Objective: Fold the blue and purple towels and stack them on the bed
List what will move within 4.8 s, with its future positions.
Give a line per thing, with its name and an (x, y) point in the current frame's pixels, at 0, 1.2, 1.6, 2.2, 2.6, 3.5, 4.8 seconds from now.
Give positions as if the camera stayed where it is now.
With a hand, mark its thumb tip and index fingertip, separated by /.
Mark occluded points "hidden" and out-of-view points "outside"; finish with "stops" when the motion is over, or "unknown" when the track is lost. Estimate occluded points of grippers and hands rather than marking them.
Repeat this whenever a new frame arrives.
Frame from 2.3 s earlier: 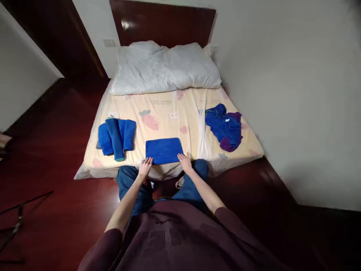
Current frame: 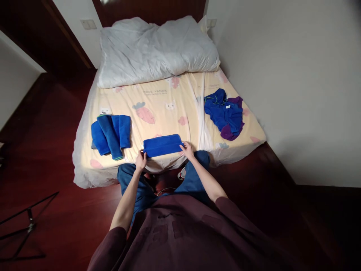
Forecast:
left hand: (145, 152)/(144, 150) (148, 154)/(151, 147) (147, 157)/(151, 150) (145, 162)/(150, 155) (144, 158)/(145, 154) (144, 153)/(144, 157) (150, 160)/(149, 161)
right hand: (180, 145)/(181, 143) (178, 149)/(173, 144) (179, 151)/(173, 145) (182, 155)/(174, 151) (180, 150)/(178, 147) (179, 145)/(179, 144) (173, 147)/(171, 143)

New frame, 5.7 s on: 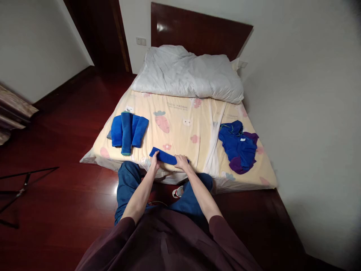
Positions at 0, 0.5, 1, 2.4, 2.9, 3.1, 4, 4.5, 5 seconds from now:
blue towel: (166, 157) (166, 150) (144, 137) (137, 142) (135, 137) stops
blue towel: (240, 148) (240, 148) (240, 148) (240, 148) (240, 148) (240, 148) (240, 148) (241, 143) (256, 133)
right hand: (175, 166)/(174, 158) (167, 161)/(169, 158) (139, 149)/(143, 148) (134, 150)/(136, 146) (148, 156)/(158, 146) (172, 166)/(177, 160) (229, 161)/(231, 157) (243, 146)/(246, 145) (279, 126)/(275, 127)

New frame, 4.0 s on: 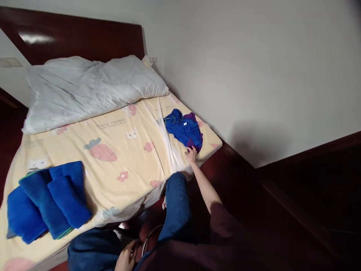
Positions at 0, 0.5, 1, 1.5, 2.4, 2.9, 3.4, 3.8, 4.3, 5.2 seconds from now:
blue towel: (186, 131) (187, 130) (188, 122) (138, 216) outside outside outside (118, 206) (131, 217) (130, 155)
right hand: (186, 152)/(186, 147) (188, 133)/(190, 130) (196, 110)/(195, 111) (102, 243)/(105, 240) outside/(131, 268) (165, 232)/(165, 235) (183, 183)/(173, 182) (199, 148)/(196, 146) (215, 167)/(215, 164) (187, 117)/(186, 117)

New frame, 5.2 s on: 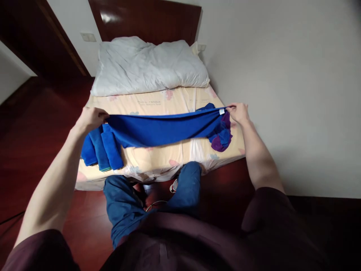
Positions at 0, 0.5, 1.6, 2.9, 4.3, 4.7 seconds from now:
blue towel: (164, 128) (164, 123) (168, 143) stops
left hand: (108, 114)/(108, 116) (112, 139)/(115, 135) (126, 165)/(128, 164) (157, 161)/(159, 160) (129, 163)/(132, 161) (144, 152)/(145, 147)
right hand: (226, 108)/(225, 108) (217, 127)/(215, 125) (211, 156)/(207, 154) (176, 158)/(174, 157) (196, 155)/(192, 153) (182, 150)/(182, 145)

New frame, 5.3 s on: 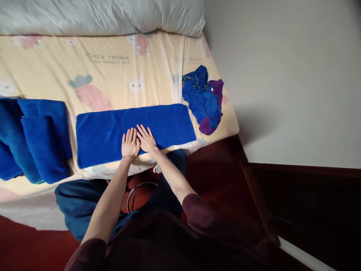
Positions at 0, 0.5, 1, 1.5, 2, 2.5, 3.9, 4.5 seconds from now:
left hand: (138, 140)/(136, 129) (110, 145)/(100, 136) (96, 150)/(83, 140) (96, 150)/(83, 141) (95, 151)/(82, 143) (140, 126)/(137, 116) (97, 121)/(80, 111) (98, 122)/(81, 110)
right hand: (138, 138)/(134, 129) (157, 132)/(157, 123) (178, 129)/(180, 121) (184, 129)/(188, 121) (184, 130)/(188, 122) (141, 121)/(138, 112) (168, 109)/(169, 100) (177, 106)/(179, 97)

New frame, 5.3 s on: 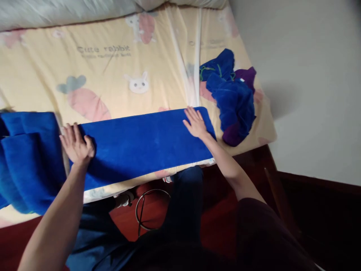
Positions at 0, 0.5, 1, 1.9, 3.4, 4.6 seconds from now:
left hand: (90, 135)/(76, 124) (96, 151)/(87, 139) (92, 173)/(79, 161) (92, 246)/(94, 229) (135, 124)/(141, 121) (144, 112)/(144, 109)
right hand: (186, 120)/(185, 110) (197, 134)/(199, 122) (206, 140)/(211, 128) (177, 212)/(178, 197) (152, 175)/(153, 177) (151, 176)/(156, 178)

